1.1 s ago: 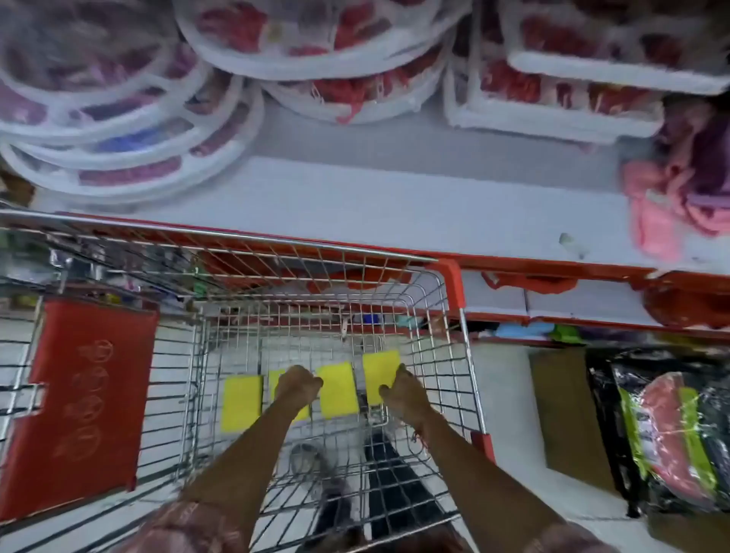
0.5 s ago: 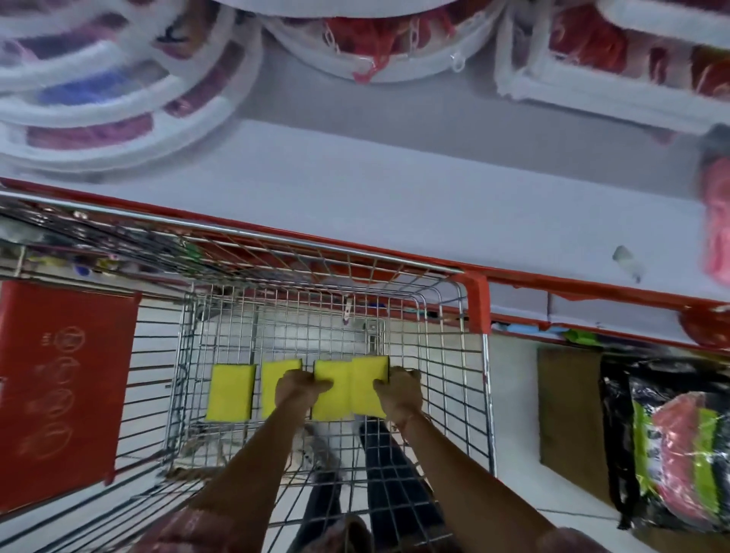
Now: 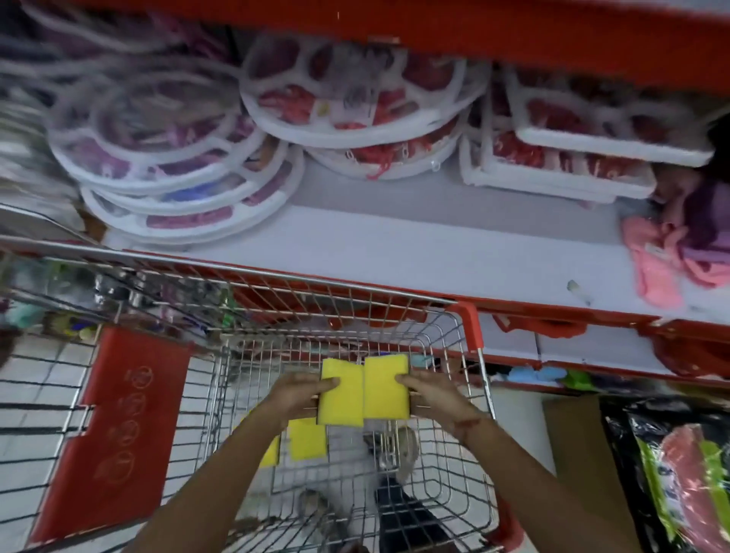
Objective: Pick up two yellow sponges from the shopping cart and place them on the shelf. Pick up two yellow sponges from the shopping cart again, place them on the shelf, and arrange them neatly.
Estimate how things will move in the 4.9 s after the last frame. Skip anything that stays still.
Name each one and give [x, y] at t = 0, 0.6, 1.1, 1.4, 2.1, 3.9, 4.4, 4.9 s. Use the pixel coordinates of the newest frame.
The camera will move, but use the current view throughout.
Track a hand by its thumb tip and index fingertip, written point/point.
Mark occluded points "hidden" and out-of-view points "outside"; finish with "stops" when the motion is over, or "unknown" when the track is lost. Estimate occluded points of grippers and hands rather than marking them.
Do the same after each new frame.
yellow sponge: [341, 392] [353, 228] outside outside outside stops
yellow sponge: [386, 387] [448, 231] outside outside outside stops
yellow sponge: [268, 449] hidden hidden hidden hidden [260, 434] [278, 434] [290, 384]
yellow sponge: [307, 438] hidden hidden hidden hidden [306, 427] [312, 425] [342, 374]
left hand: [339, 385]/[330, 387] [338, 203]/[332, 208] outside outside outside [266, 433]/[248, 436] [278, 427]/[262, 433] [280, 385]/[276, 379]
right hand: [396, 381]/[393, 383] [486, 212]/[464, 221] outside outside outside [327, 437]/[325, 439] [312, 427]/[319, 432] [351, 384]/[355, 381]

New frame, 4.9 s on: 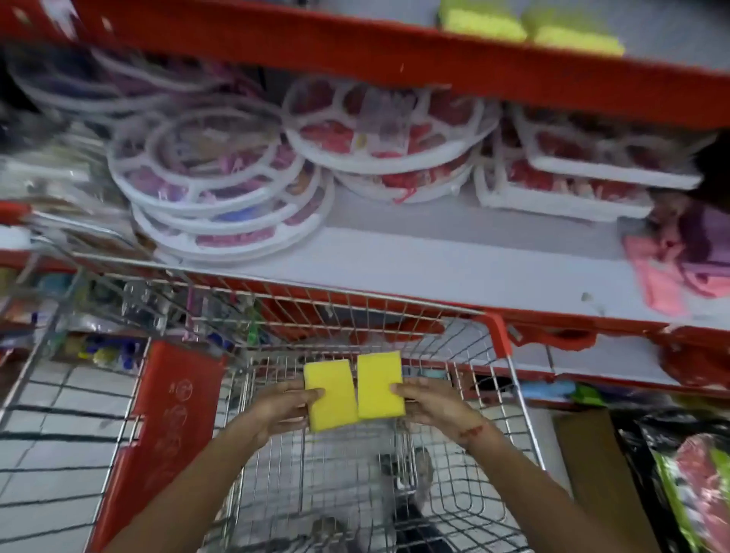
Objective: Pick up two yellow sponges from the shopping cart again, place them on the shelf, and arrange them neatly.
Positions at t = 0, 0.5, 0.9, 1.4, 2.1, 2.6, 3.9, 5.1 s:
yellow sponge: [482, 21] [482, 21] [482, 21] [482, 21] [482, 21] [507, 25] [506, 14] [506, 21]
yellow sponge: [331, 395] [400, 268] [545, 112] [664, 30] [662, 45] [662, 45] [643, 50] [628, 52]
yellow sponge: [380, 384] [477, 274] [686, 96] outside outside outside outside [728, 50]
left hand: [325, 394]/[317, 390] [395, 261]/[389, 260] [563, 82]/[534, 93] outside outside [530, 21]/[508, 4] [571, 23]/outside [560, 28]/[549, 9]
right hand: [391, 392]/[391, 391] [498, 275]/[481, 278] [708, 101]/[676, 107] outside outside [561, 24]/[550, 15] [674, 16]/[658, 23] outside/[710, 77]

